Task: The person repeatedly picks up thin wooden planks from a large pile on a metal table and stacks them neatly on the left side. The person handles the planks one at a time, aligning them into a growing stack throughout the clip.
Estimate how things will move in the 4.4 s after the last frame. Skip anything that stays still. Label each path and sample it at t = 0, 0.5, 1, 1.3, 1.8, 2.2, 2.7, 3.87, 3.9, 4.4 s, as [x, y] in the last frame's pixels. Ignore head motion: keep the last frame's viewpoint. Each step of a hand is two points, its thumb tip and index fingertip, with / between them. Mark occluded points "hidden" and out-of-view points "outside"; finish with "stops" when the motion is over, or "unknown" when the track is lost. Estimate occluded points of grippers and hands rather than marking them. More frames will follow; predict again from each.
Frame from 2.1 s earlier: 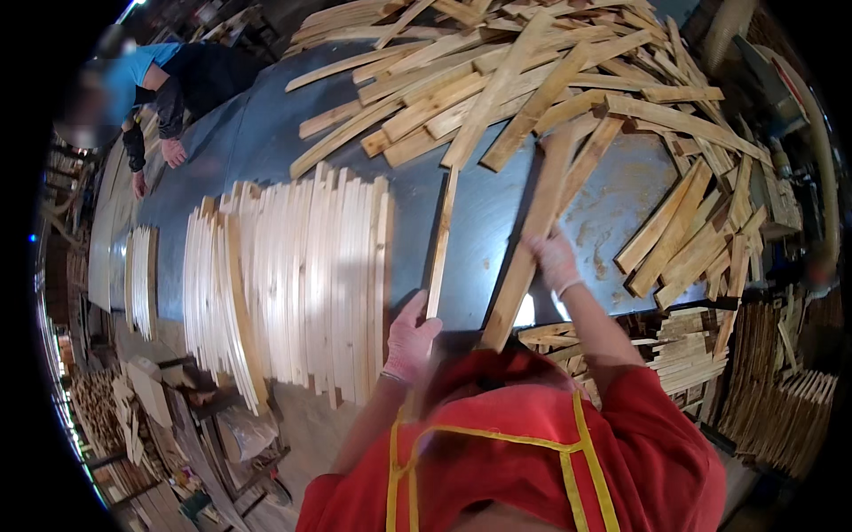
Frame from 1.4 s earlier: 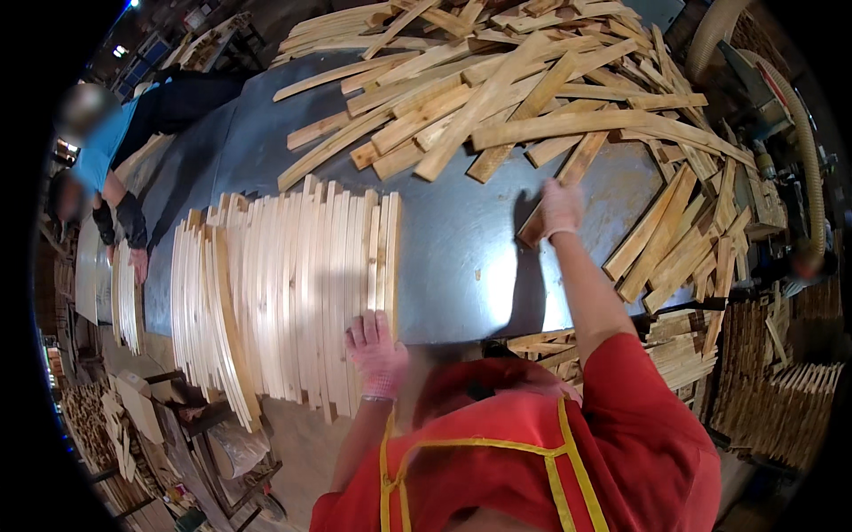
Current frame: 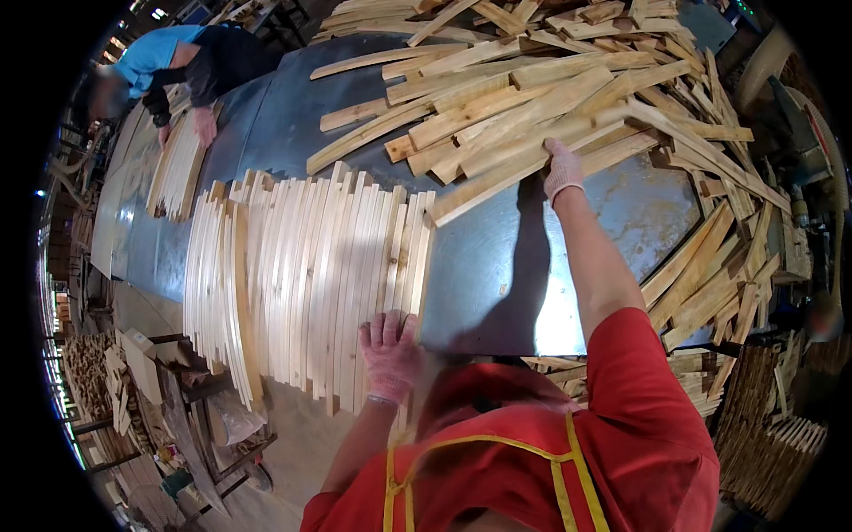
thin wooden plank: [526, 162] [462, 289] [428, 283] [424, 288] [424, 288] [424, 288] [424, 288] hidden hidden hidden
thin wooden plank: [535, 117] [535, 117] [531, 109] [561, 123] [616, 158] [623, 159] [591, 157] [447, 283] stops
brownish wooden plank: [573, 128] [573, 128] [573, 128] [573, 128] [573, 128] [573, 128] [573, 128] [573, 128] [540, 151] [524, 243]
left hand: [421, 349]/[412, 316] [433, 346]/[418, 312] [430, 342]/[428, 309] [423, 344]/[425, 311] [424, 342]/[421, 305] [425, 336]/[422, 300] [459, 343]/[460, 309] [453, 349]/[436, 318] [450, 351]/[435, 320] [490, 350]/[470, 314]
right hand: [551, 136]/[550, 138] [455, 308]/[462, 291] [472, 150]/[477, 130] [496, 177]/[510, 172] [624, 242]/[653, 216] [630, 248]/[642, 232] [603, 230]/[620, 193] [490, 249]/[499, 234] [507, 219]/[519, 207] [535, 290]/[545, 256]

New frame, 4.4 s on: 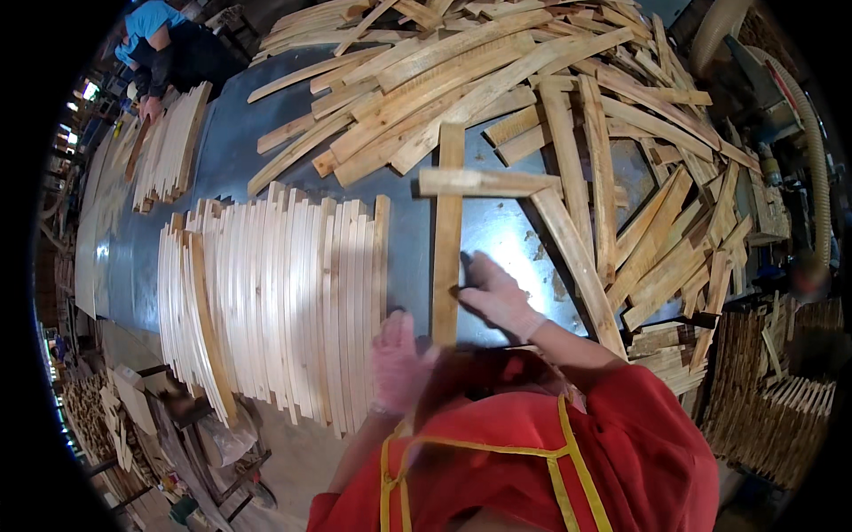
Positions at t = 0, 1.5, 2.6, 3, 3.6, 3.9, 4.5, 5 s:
thin wooden plank: [490, 184] [460, 193] [422, 265] [395, 282] hidden hidden hidden hidden
brownish wooden plank: [447, 239] [428, 261] [401, 282] hidden hidden hidden hidden hidden
curved wooden plank: [580, 266] [399, 321] [380, 300] hidden hidden hidden hidden hidden
pale wooden plank: [479, 96] [479, 96] [479, 96] [515, 45] hidden hidden hidden hidden
thin wooden plank: hidden hidden [590, 177] [590, 177] [549, 167] [432, 308] hidden hidden
left hand: [434, 349]/[408, 316] [417, 361]/[415, 319] [407, 365]/[386, 332] [398, 346]/[386, 316] [402, 350]/[389, 318] [395, 360]/[371, 335] [389, 413]/[390, 403] [390, 297]/[355, 298]
right hand: [468, 285]/[477, 249] [522, 205]/[518, 172] [414, 314]/[423, 294] [526, 36]/[547, 22] [555, 197]/[566, 175] [437, 335]/[448, 312] [445, 261]/[462, 235] [426, 253]/[442, 234]

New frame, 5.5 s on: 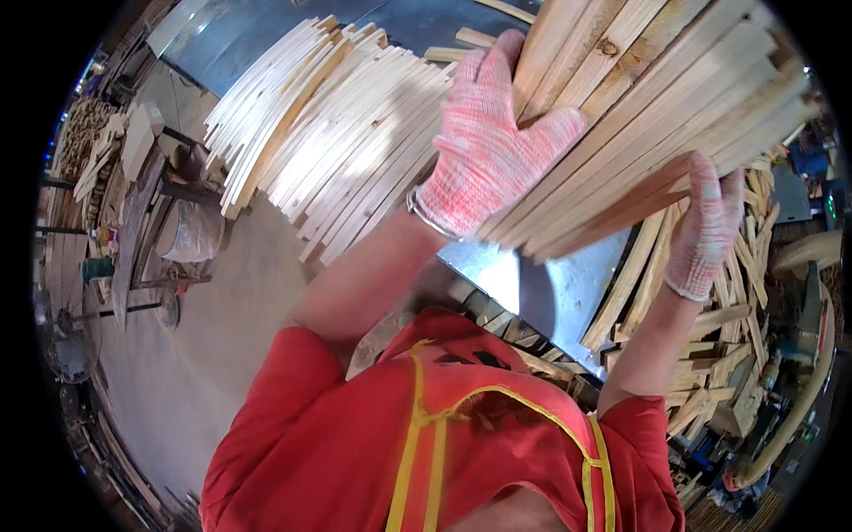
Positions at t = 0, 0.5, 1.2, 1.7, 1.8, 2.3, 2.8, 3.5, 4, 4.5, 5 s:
bundle of pale planks: [626, 120] [471, 238] [458, 222] [461, 198] [464, 196] [379, 127] [330, 92] [312, 100] stops
thin wooden plank: hidden hidden hidden hidden hidden [584, 126] [584, 126] [590, 133] [513, 109] [342, 106] [337, 99]
thin wooden plank: hidden hidden hidden hidden hidden hidden hidden hidden hidden [536, 199] [450, 103]
left hand: [568, 130]/[512, 54] [411, 226]/[422, 192] [385, 325]/[390, 308] [477, 271]/[482, 258] [466, 252]/[466, 247] [401, 202]/[416, 183] [325, 140]/[336, 114] [525, 113]/[534, 86] [429, 150]/[434, 139] [286, 174]/[292, 151] [406, 148]/[413, 110]
right hand: [689, 157]/[705, 135] [511, 275]/[521, 256] [484, 274]/[498, 245] [515, 225]/[519, 214] [511, 216]/[516, 215] [415, 138]/[430, 155] [347, 94]/[362, 94] [638, 289]/[660, 285] [639, 274]/[645, 268] [543, 205]/[549, 200] [558, 156]/[575, 165]

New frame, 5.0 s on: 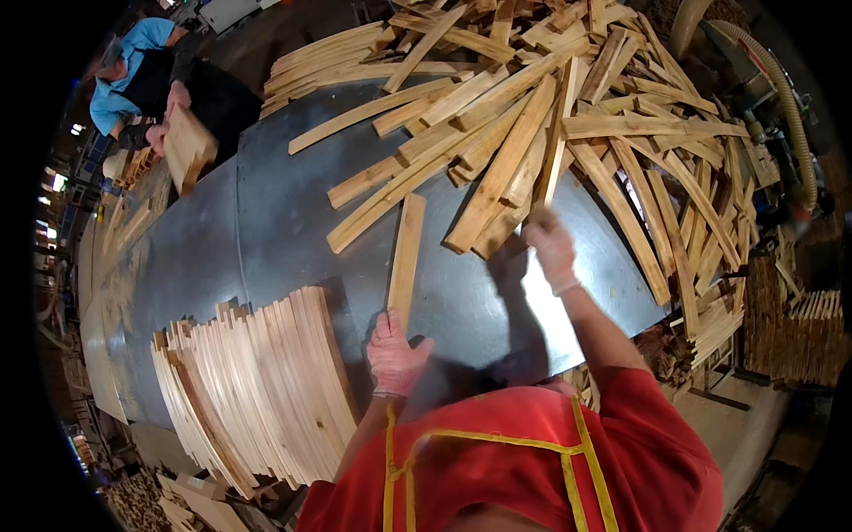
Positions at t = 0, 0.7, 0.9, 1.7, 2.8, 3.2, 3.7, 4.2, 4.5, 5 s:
thin wooden plank: [403, 273] [419, 328] [349, 361] hidden hidden hidden hidden hidden hidden hidden
thin wooden plank: [559, 133] [483, 239] [371, 330] [388, 335] [366, 361] hidden hidden hidden hidden hidden
brownish wooden plank: hidden hidden [439, 295] [439, 295] [439, 295] [374, 343] [382, 357] [362, 345] hidden hidden
thin wooden plank: [503, 162] [503, 162] [522, 255] [548, 214] hidden hidden hidden hidden hidden hidden
thin wooden plank: hidden hidden hidden hidden hidden [606, 156] [608, 219] [415, 315] [365, 338] [367, 335]
thin wooden plank: hidden hidden hidden hidden hidden hidden hidden [579, 245] [579, 245] [501, 276]
left hand: [423, 343]/[388, 311] [431, 358]/[424, 338] [393, 386]/[370, 365] [398, 409]/[377, 386] [385, 404]/[353, 389] [423, 386]/[389, 375] [404, 392]/[384, 375] [428, 363]/[391, 348] [384, 387]/[363, 365] [495, 351]/[464, 318]
right hand: [527, 224]/[538, 209] [505, 320]/[497, 291] [497, 300]/[490, 291] [547, 232]/[545, 227] [465, 336]/[461, 317] [572, 197]/[585, 177] [587, 254]/[590, 243] [441, 404]/[443, 382] [488, 344]/[485, 323] [551, 299]/[547, 278]

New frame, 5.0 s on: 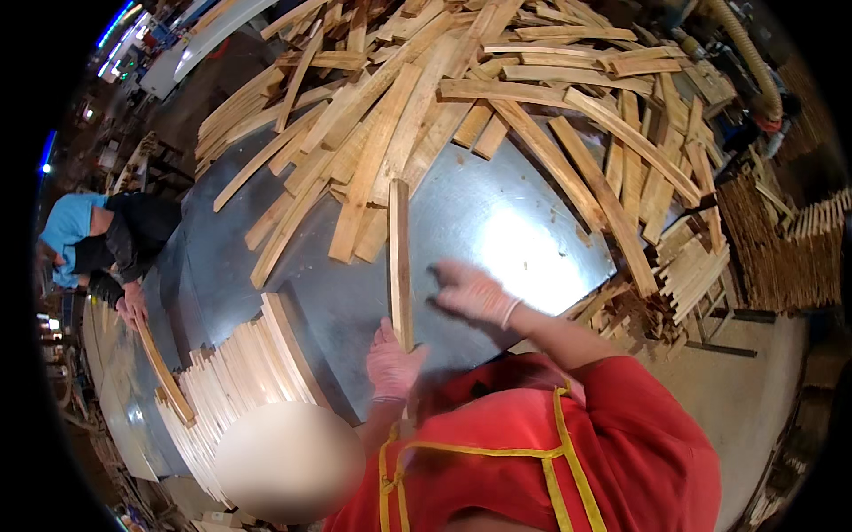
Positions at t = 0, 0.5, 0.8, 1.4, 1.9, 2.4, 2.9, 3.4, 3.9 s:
thin wooden plank: [401, 273] [356, 317] [321, 363] [304, 351] hidden hidden hidden hidden hidden
brownish wooden plank: [551, 162] [486, 236] [414, 347] [325, 352] [312, 358] hidden hidden hidden hidden
thin wooden plank: hidden hidden [542, 161] [542, 161] [537, 161] [472, 269] [340, 355] [323, 381] hidden
brownish wooden plank: [606, 199] [606, 199] [606, 199] [606, 199] [606, 199] [596, 188] [467, 281] [365, 342] [324, 358]
left hand: [418, 347]/[381, 320] [390, 386]/[381, 389] [349, 413]/[324, 406] [351, 393]/[329, 377] [413, 356]/[385, 328] [466, 329]/[443, 300] [370, 410]/[345, 392] [398, 395]/[374, 371] [384, 374]/[352, 350]
right hand: [449, 285]/[448, 264] [494, 257]/[490, 240] [434, 384]/[427, 375] [430, 319]/[429, 301] [512, 186]/[509, 185] [599, 215]/[607, 191] [475, 289]/[463, 271] [407, 339]/[407, 311] [496, 151]/[505, 148]

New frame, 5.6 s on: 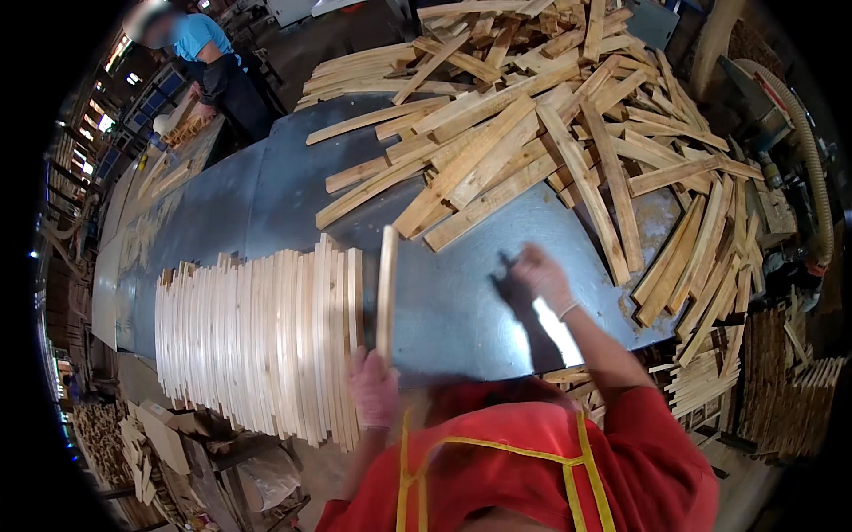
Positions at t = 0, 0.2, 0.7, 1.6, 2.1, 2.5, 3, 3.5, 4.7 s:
thin wooden plank: [385, 306] [360, 315] [360, 305] hidden hidden hidden hidden hidden hidden
thin wooden plank: [463, 165] [463, 165] [479, 163] [372, 328] [372, 288] hidden hidden hidden hidden
thin wooden plank: [615, 180] [605, 157] [590, 168] [382, 325] [384, 296] hidden hidden hidden hidden
thin wooden plank: [490, 202] [490, 202] [490, 202] [490, 202] [515, 198] [554, 239] [487, 300] [419, 331] hidden
pale wooden plank: [506, 146] [506, 146] [506, 146] [506, 146] [506, 146] [516, 144] [469, 282] [405, 339] [405, 339]
left hand: [393, 372]/[376, 346] [373, 354]/[353, 329] [427, 238]/[419, 227] [411, 408]/[386, 384] [453, 270]/[442, 236] [473, 229]/[457, 204] [459, 393]/[436, 372] [362, 443]/[363, 444] [304, 426]/[286, 419]
right hand: [520, 265]/[523, 248] [611, 206]/[622, 197] [582, 227]/[602, 197] [395, 374]/[398, 344] [520, 192]/[523, 190] [548, 247]/[545, 242] [478, 302]/[479, 296] [425, 335]/[433, 307] [446, 381]/[460, 363]

